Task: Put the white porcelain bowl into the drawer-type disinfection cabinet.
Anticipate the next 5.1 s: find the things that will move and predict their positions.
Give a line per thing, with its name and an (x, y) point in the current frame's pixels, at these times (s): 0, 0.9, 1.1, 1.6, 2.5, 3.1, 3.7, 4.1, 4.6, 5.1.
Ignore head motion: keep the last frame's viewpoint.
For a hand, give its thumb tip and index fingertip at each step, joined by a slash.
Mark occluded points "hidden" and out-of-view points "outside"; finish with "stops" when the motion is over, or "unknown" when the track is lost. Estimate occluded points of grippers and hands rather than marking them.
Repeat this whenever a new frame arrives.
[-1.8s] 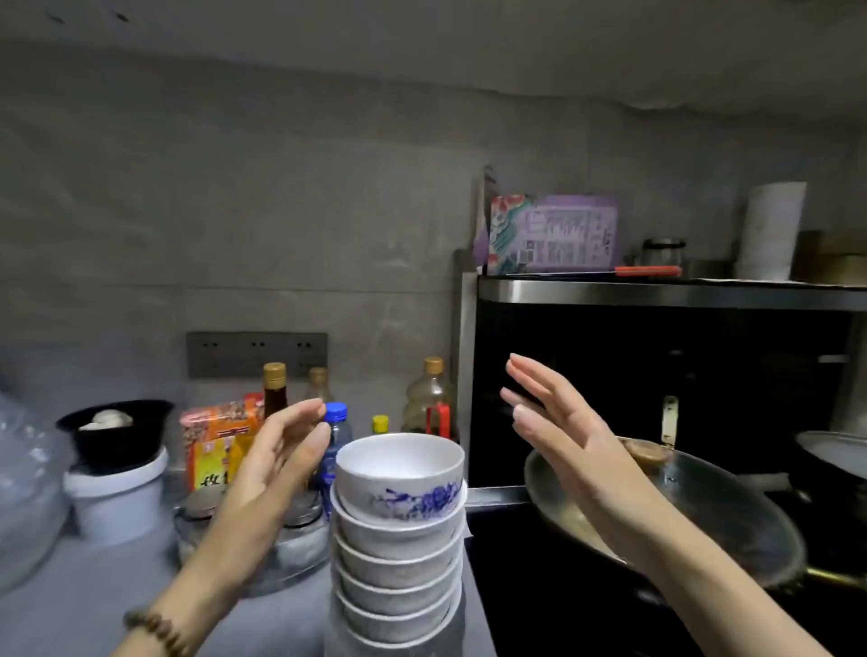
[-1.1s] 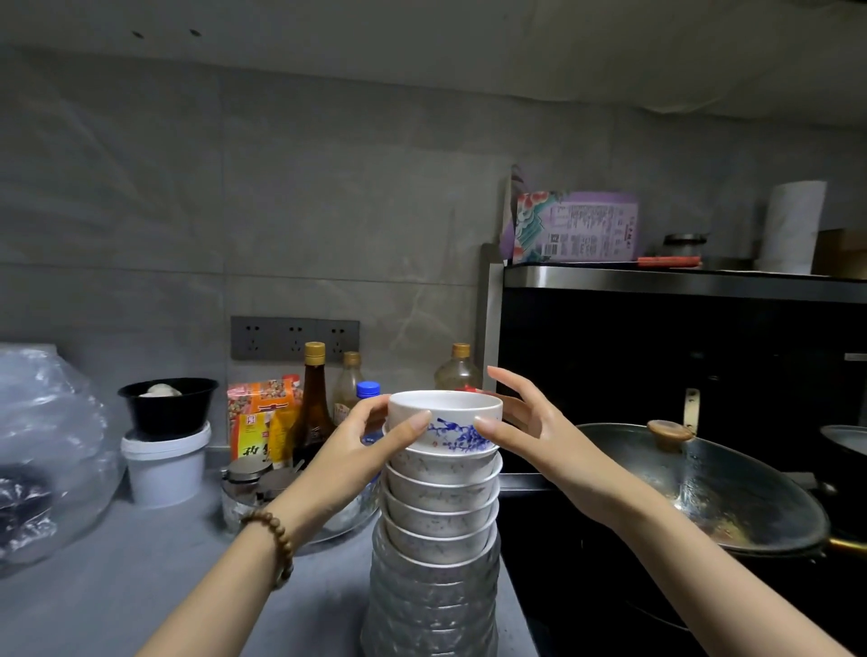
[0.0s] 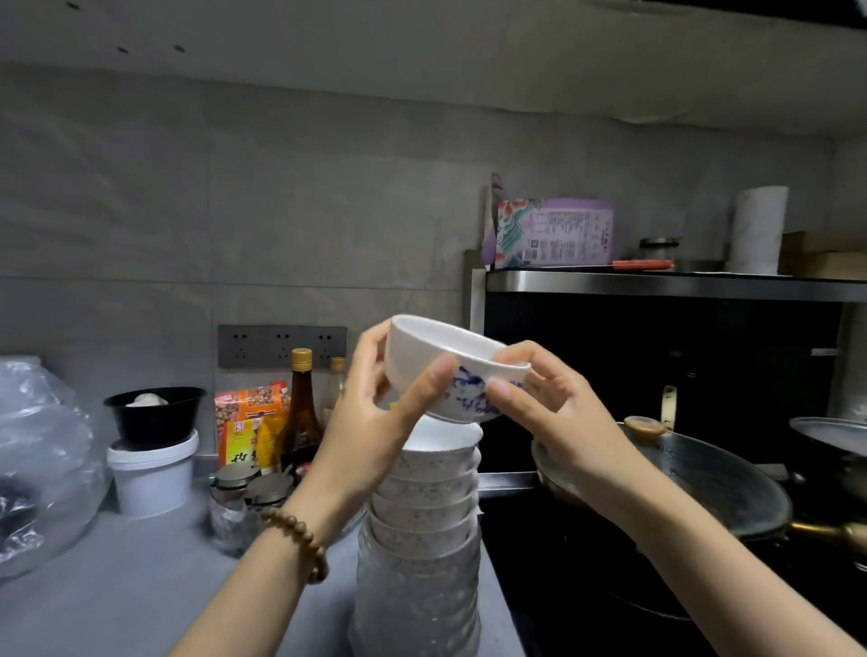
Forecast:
white bowl with blue pattern: (451, 371) outside outside outside outside outside stops
white bowl with faint floral trim: (431, 450) (431, 450) (431, 450) (431, 450) (431, 450) (431, 450) (431, 450) (431, 450) (420, 448) (436, 409)
left hand: (449, 369)/(423, 318) outside outside outside outside outside (589, 503)/(585, 443) (378, 441)/(372, 400) (408, 459)/(383, 407) (433, 411)/(401, 351)
right hand: (484, 392)/(486, 385) outside outside outside outside outside (633, 537)/(619, 474) (456, 458)/(459, 407) (434, 463)/(434, 446) (460, 420)/(461, 413)

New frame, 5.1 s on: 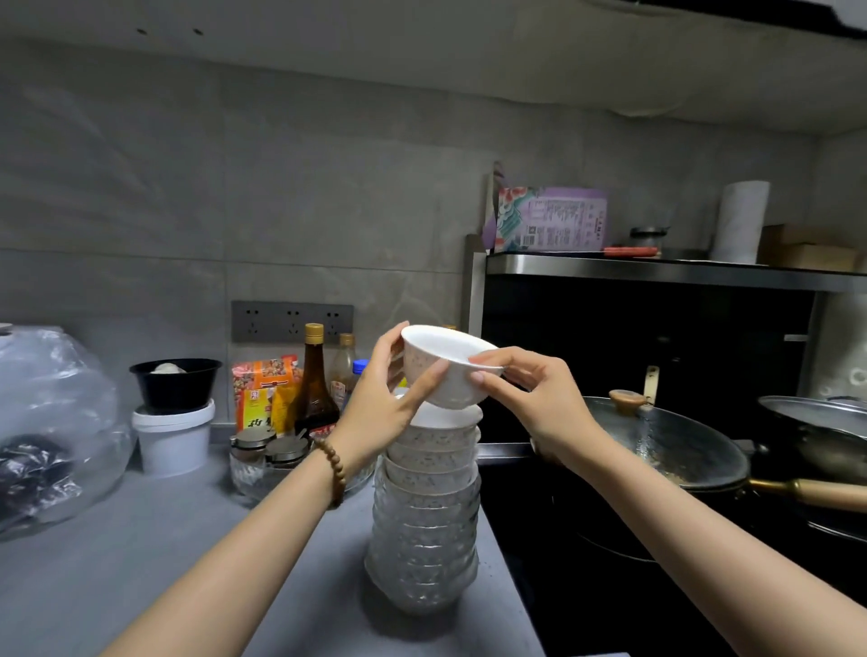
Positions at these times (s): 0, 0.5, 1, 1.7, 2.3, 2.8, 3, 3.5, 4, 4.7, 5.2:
white bowl with faint floral trim: (448, 366) (737, 510) outside outside outside outside outside stops
white bowl with faint floral trim: (436, 428) (436, 428) (436, 428) (436, 428) (436, 428) (436, 428) (436, 428) (436, 428) (436, 428) (427, 420) (428, 408)
left hand: (446, 367)/(416, 319) (788, 553)/(694, 458) outside outside outside outside outside outside/(833, 489) (506, 389)/(490, 343) (414, 430)/(400, 400) (421, 405)/(411, 379)
right hand: (468, 375)/(469, 370) (823, 549)/(773, 549) outside outside outside outside outside outside (587, 421)/(585, 372) (447, 437)/(447, 430) (450, 420)/(452, 411)

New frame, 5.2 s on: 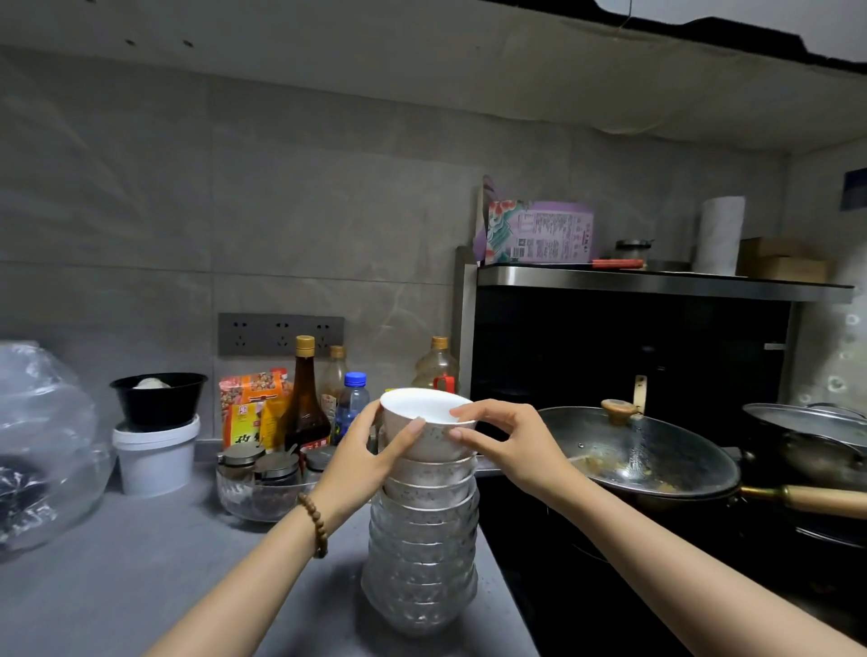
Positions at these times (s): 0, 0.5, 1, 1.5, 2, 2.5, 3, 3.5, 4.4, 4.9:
white bowl with faint floral trim: (427, 420) (562, 412) outside outside outside outside outside outside stops
left hand: (419, 418)/(407, 391) (573, 411)/(536, 357) outside outside outside outside outside outside (503, 427)/(498, 388) (397, 459)/(377, 430)
right hand: (447, 432)/(449, 423) (618, 418)/(599, 438) outside outside outside outside outside outside (583, 464)/(575, 423) (436, 464)/(441, 437)

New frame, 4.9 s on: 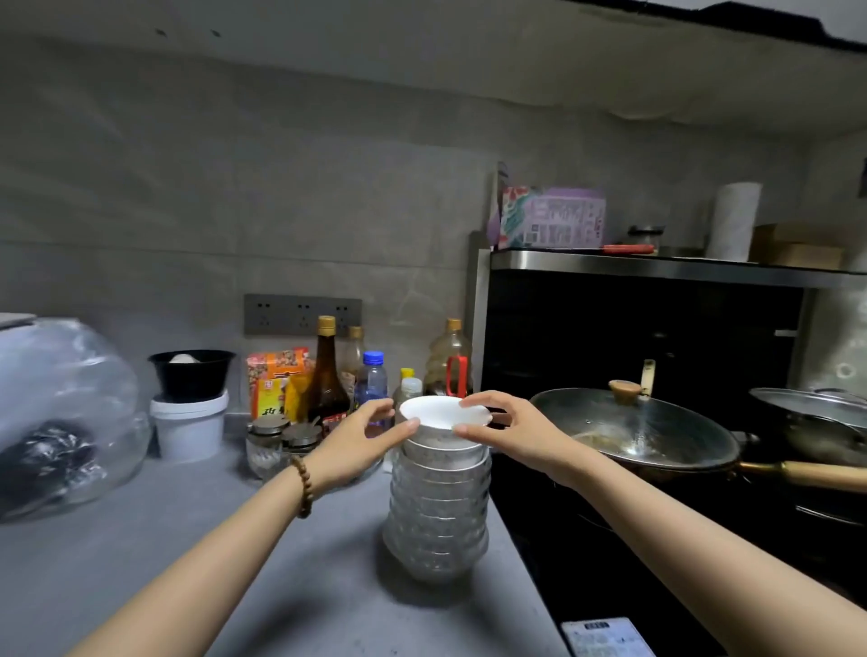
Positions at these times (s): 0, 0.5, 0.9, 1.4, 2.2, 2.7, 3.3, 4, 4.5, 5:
white bowl with faint floral trim: (444, 420) (442, 420) (475, 370) (757, 526) outside outside outside outside stops
left hand: (418, 423)/(397, 399) (427, 413)/(421, 400) (465, 370)/(448, 326) (762, 527)/(706, 464) outside outside outside outside (806, 597)/(776, 543) (522, 435)/(504, 392)
right hand: (452, 428)/(456, 406) (448, 433)/(454, 419) (496, 371)/(497, 386) (813, 543)/(752, 553) outside outside outside outside outside (591, 469)/(585, 427)

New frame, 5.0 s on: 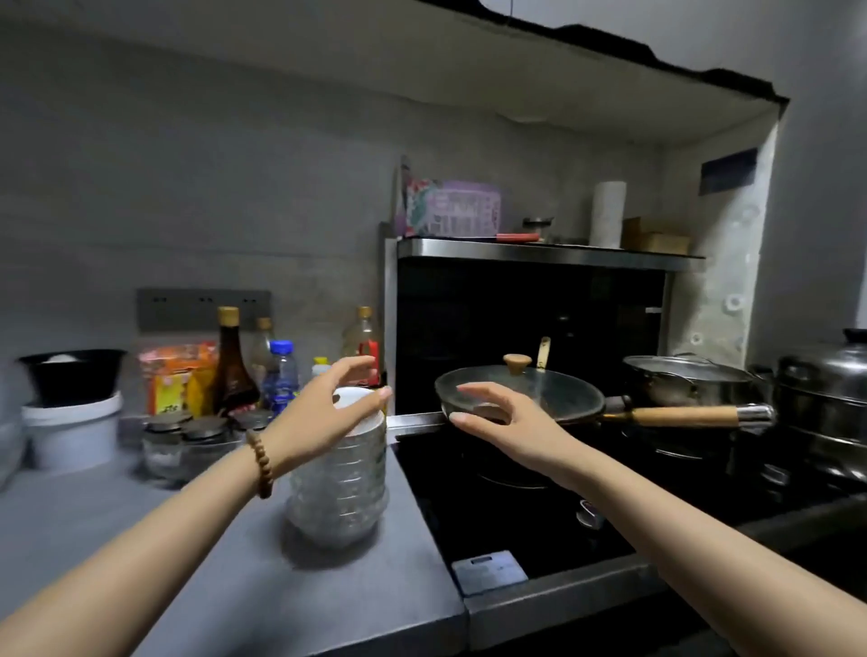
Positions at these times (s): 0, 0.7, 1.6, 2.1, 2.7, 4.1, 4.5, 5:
white bowl with faint floral trim: (348, 410) (331, 409) (426, 370) (634, 563) outside outside outside outside
left hand: (389, 390)/(381, 358) (320, 408)/(313, 398) (427, 374)/(406, 332) (633, 552)/(634, 560) outside outside outside (645, 590)/(631, 564)
right hand: (451, 415)/(454, 384) (339, 424)/(347, 415) (460, 370)/(446, 391) (657, 566)/(661, 602) outside outside outside (715, 594)/(710, 572)

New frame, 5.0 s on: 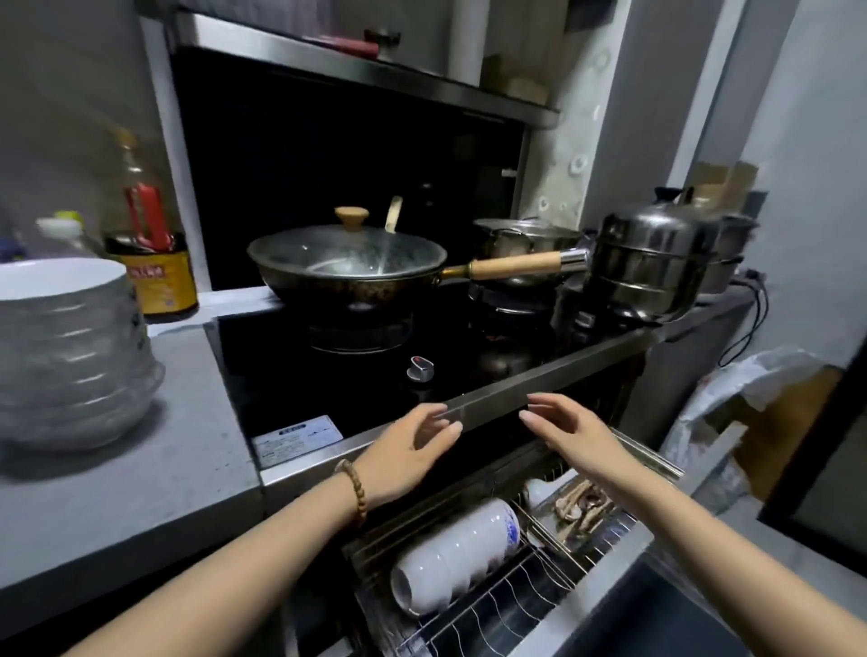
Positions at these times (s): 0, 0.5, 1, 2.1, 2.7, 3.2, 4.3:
white bowl with faint floral trim: (54, 291) (54, 291) (69, 296) (170, 234) (445, 432) (422, 565) (404, 599)
left hand: (457, 426)/(451, 406) (187, 239)/(176, 190) outside (87, 219)/(14, 122) (435, 419)/(426, 413) (416, 537)/(416, 551) (411, 595)/(381, 554)
right hand: (520, 419)/(520, 401) (314, 281)/(329, 242) (41, 281)/(95, 238) (153, 196)/(187, 240) (465, 429)/(455, 449) (435, 556)/(441, 561) (404, 568)/(413, 571)

